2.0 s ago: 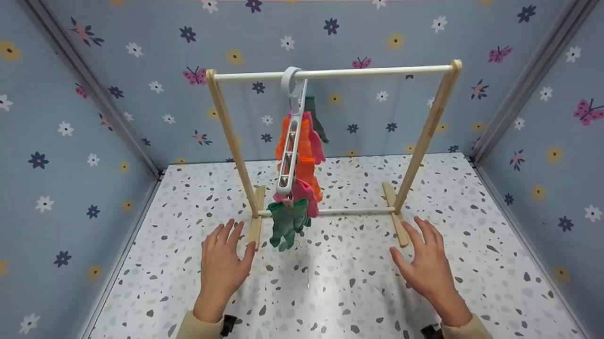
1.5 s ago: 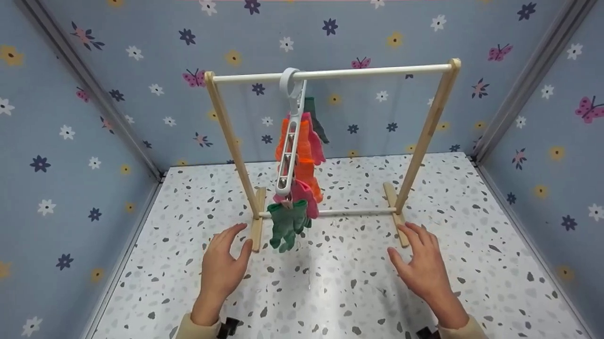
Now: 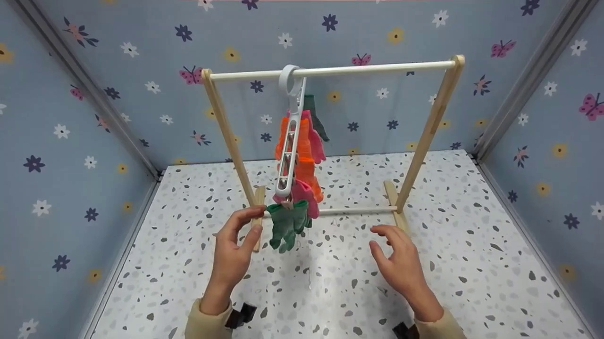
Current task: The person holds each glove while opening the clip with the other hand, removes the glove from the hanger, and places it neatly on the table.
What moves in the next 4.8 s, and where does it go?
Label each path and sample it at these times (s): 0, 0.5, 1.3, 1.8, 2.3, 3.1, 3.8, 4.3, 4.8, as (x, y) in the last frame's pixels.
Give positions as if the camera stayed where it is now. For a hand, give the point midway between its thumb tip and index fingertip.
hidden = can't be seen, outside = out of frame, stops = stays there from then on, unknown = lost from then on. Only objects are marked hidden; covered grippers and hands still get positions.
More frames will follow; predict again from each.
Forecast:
green glove: (287, 224) (287, 224) (287, 224) (287, 224) (290, 225) (291, 232) (292, 234) stops
left hand: (255, 213) (259, 208) (270, 200) (271, 202) (271, 203) (273, 206) (275, 207) (280, 208) (280, 209)
right hand: (363, 231) (352, 231) (336, 221) (321, 210) (310, 203) (296, 195) (285, 192) stops

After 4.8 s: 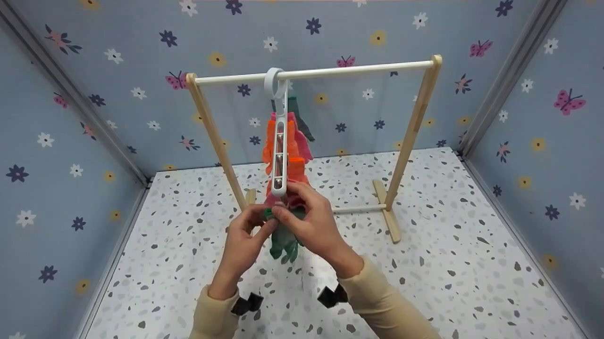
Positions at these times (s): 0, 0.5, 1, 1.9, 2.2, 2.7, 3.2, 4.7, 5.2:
green glove: (284, 236) (284, 237) (284, 237) (285, 237) (284, 238) (286, 238) (287, 240) (289, 247) (289, 245)
right hand: (268, 193) (269, 193) (270, 194) (272, 193) (274, 192) (277, 190) (281, 189) stops

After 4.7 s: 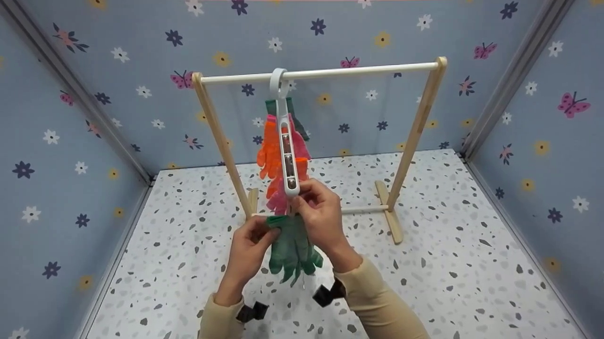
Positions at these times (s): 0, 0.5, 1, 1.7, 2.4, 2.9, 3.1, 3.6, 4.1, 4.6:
green glove: (292, 247) (291, 244) (286, 242) (283, 244) (280, 247) (277, 248) (276, 248) (273, 251) (273, 254) (273, 257)
left hand: (271, 221) (270, 219) (267, 218) (264, 221) (261, 225) (258, 225) (256, 226) (254, 231) (255, 233) (255, 237)

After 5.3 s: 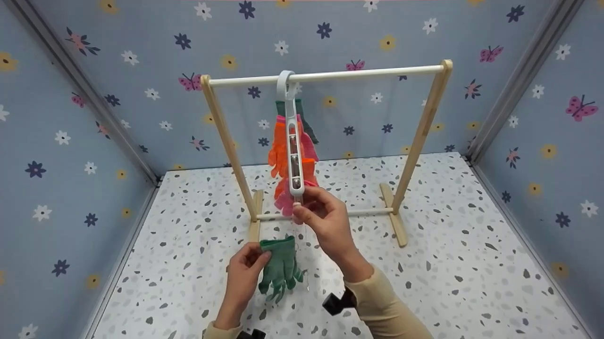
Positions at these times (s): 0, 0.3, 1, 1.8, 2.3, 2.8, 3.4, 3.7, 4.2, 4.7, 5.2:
green glove: (279, 266) (281, 269) (284, 277) (283, 278) (283, 280) (278, 280) (272, 279) (268, 278) stops
left hand: (263, 245) (264, 248) (269, 255) (265, 256) (266, 257) (258, 256) (248, 255) (243, 256) (236, 257) stops

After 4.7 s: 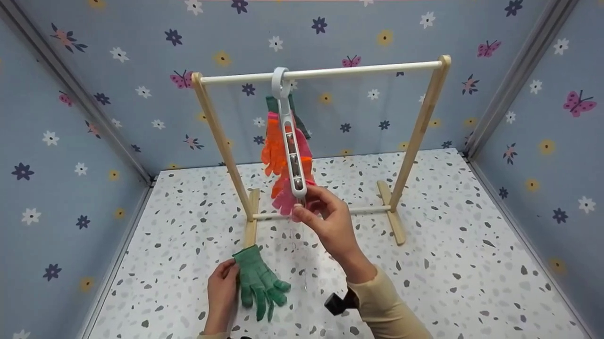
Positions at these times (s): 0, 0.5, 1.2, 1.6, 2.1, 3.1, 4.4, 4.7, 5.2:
left hand: (229, 257) (228, 258) (228, 255) (233, 251) (238, 245) (239, 233) (248, 219) (252, 218) (260, 216)
right hand: (289, 195) (290, 195) (292, 194) (292, 193) (293, 194) (309, 186) (310, 171) (306, 172) (301, 172)

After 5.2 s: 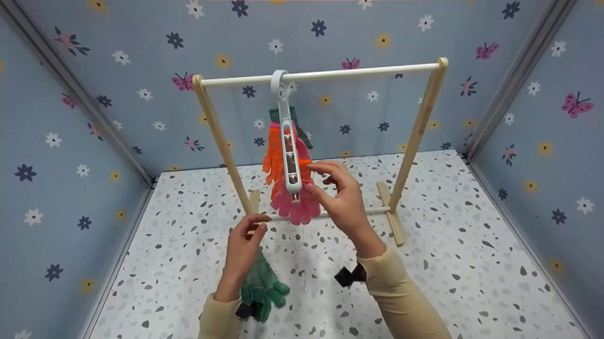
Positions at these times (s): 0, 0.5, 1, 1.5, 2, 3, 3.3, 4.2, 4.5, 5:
pink glove: (297, 203) (297, 203) (297, 203) (297, 203) (297, 203) (293, 207) (297, 210) (301, 214) stops
left hand: (260, 217) (267, 211) (270, 209) (273, 206) (276, 205) (265, 194) (272, 198) (285, 207) stops
right hand: (300, 173) (297, 175) (294, 176) (292, 175) (291, 175) (283, 175) (282, 176) (286, 177) (285, 175) (288, 168)

